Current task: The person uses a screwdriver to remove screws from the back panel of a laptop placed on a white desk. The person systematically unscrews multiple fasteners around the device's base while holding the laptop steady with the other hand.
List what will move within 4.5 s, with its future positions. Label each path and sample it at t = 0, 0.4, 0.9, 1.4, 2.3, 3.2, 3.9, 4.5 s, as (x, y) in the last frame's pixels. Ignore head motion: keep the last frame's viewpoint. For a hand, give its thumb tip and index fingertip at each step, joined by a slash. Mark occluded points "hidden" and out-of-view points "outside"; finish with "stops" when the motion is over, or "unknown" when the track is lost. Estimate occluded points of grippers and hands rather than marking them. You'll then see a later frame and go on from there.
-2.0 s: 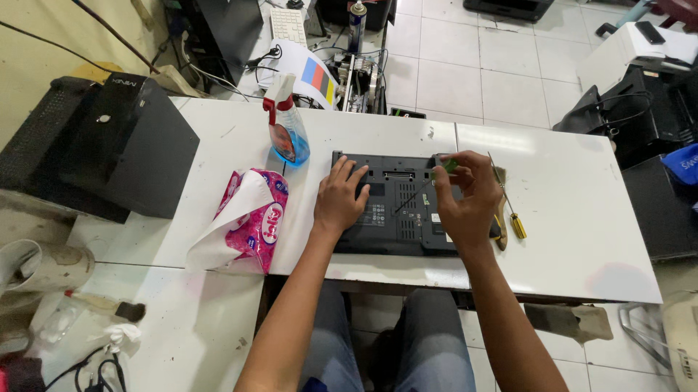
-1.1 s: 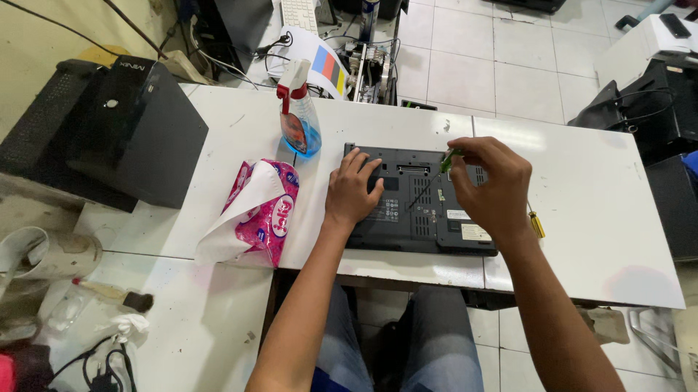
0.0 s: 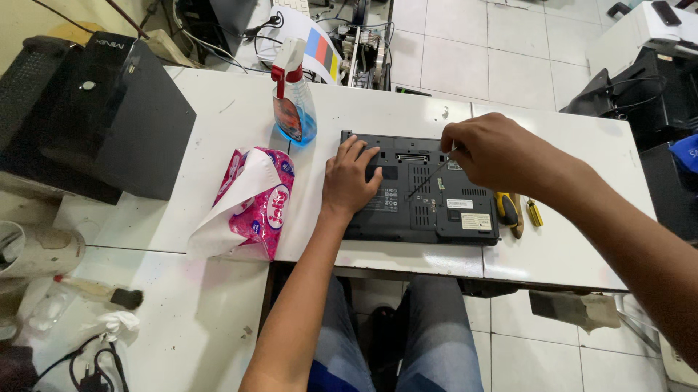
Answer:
right hand: (455, 153)/(445, 146) (462, 158)/(455, 143) (448, 170)/(440, 153) (461, 175)/(447, 162) (441, 174)/(429, 160) (438, 162)/(434, 141) (447, 176)/(443, 165) (466, 165)/(464, 154)

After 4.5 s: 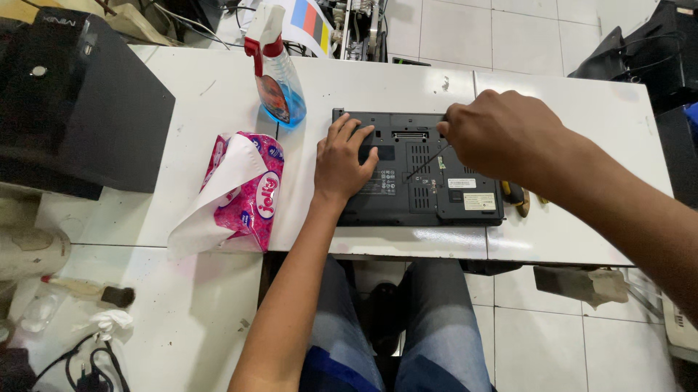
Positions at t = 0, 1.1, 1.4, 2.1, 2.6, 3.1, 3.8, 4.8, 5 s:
right hand: (467, 142)/(465, 129) (448, 129)/(468, 128) (454, 146)/(443, 125) (458, 154)/(424, 141) (434, 129)/(450, 134) (467, 139)/(432, 140) (454, 127)/(459, 130) (449, 159)/(442, 137) (455, 147)/(447, 142)

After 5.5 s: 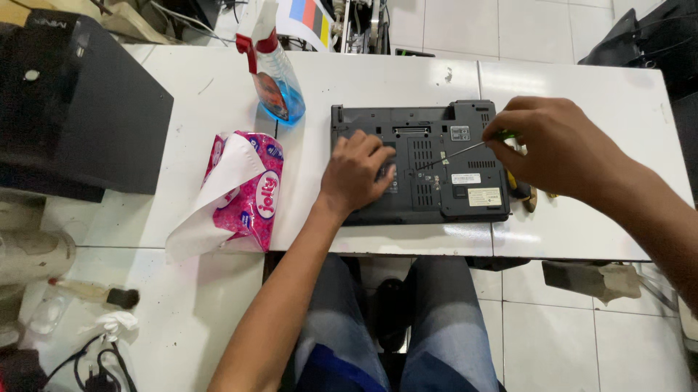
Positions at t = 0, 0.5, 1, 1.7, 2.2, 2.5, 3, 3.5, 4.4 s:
green-handled long screwdriver: (479, 145) (497, 151) (484, 156) (466, 191) (488, 194) (487, 198) (496, 185) (484, 184) (483, 200)
left hand: (392, 166)/(391, 152) (400, 180)/(400, 175) (391, 174)/(406, 156) (395, 181)/(412, 164) (400, 183)/(417, 154) (403, 182)/(414, 169) (406, 178)/(412, 158) (400, 169)/(397, 170) (396, 175)/(404, 169)
right hand: (489, 147)/(484, 142) (507, 155)/(503, 147) (493, 159)/(488, 153) (474, 202)/(474, 196) (498, 198)/(496, 190) (502, 203)/(498, 194) (510, 190)/(504, 187) (499, 186)/(497, 185) (501, 204)/(495, 201)

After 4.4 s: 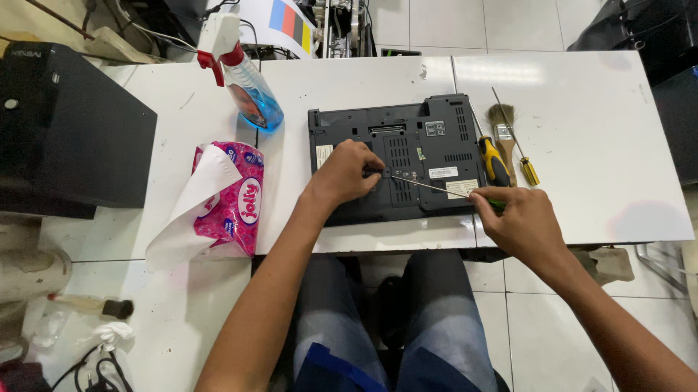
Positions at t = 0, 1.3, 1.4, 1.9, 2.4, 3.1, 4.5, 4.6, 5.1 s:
green-handled long screwdriver: (460, 194) (502, 178) (509, 178) (495, 169) (496, 138) (473, 108) (461, 106) stops
left hand: (376, 175)/(384, 168) (377, 175)/(387, 164) (378, 176)/(385, 166) (382, 168)/(382, 144) (403, 150)/(386, 112) stops
right hand: (477, 196)/(473, 193) (516, 181)/(514, 178) (524, 181)/(521, 182) (511, 175)/(508, 168) (500, 141)/(507, 132) (488, 93)/(497, 92) (473, 90)/(483, 88) stops

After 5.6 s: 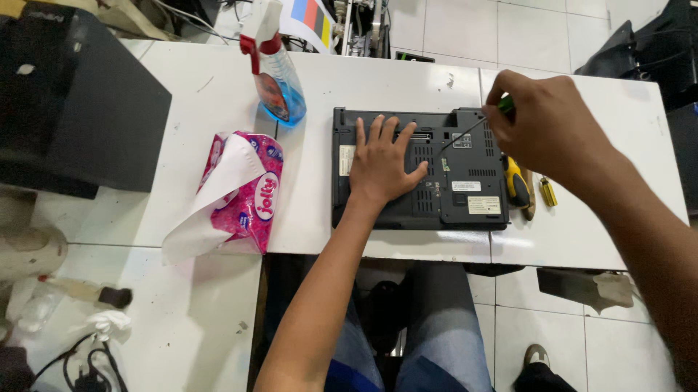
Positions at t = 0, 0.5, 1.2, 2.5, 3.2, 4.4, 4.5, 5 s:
green-handled long screwdriver: (483, 121) (450, 168) (431, 174) (445, 171) (498, 173) (483, 136) (483, 131) (484, 121)
pink Jolly tissue pack: (240, 193) (240, 193) (232, 188) (165, 357) (165, 357) (165, 357) (165, 357) hidden
left hand: (426, 163)/(413, 126) (370, 222)/(371, 195) (252, 223)/(214, 212) outside/(20, 389) (426, 172)/(419, 137) (427, 170)/(423, 135) (427, 170)/(423, 135) (433, 158)/(430, 124)
right hand: (486, 111)/(493, 106) (464, 188)/(476, 183) (436, 189)/(445, 189) (446, 190)/(451, 190) (515, 187)/(508, 175) (498, 133)/(498, 143) (499, 123)/(505, 135) (512, 112)/(527, 129)

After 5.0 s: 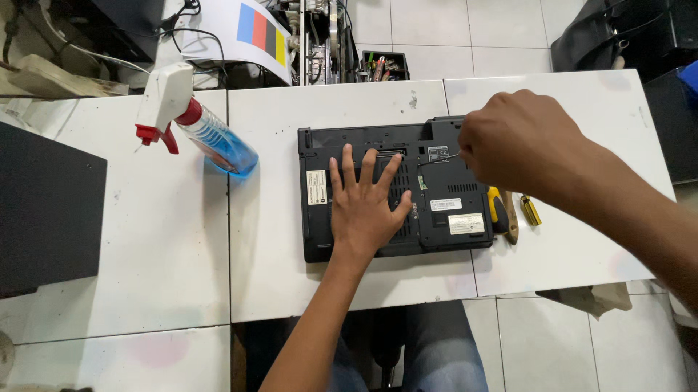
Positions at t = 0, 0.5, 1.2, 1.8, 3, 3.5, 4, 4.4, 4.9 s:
green-handled long screwdriver: (455, 156) (441, 162) (456, 158) (431, 161) (481, 143) (423, 143) (423, 157) (426, 141) (424, 145)
left hand: (407, 192)/(398, 155) (408, 192)/(399, 156) (407, 193)/(399, 157) (408, 193)/(400, 157) (414, 176)/(409, 162) (382, 137)/(394, 135) (375, 139)/(386, 137) (368, 137)/(377, 136) (369, 136)/(378, 136)
right hand: (484, 144)/(503, 163) (483, 148)/(486, 147) (486, 150)/(502, 159) (462, 141)/(485, 160) (505, 138)/(508, 140) (421, 158)/(423, 157) (429, 167)/(423, 161) (427, 158)/(425, 151) (426, 161)/(423, 153)

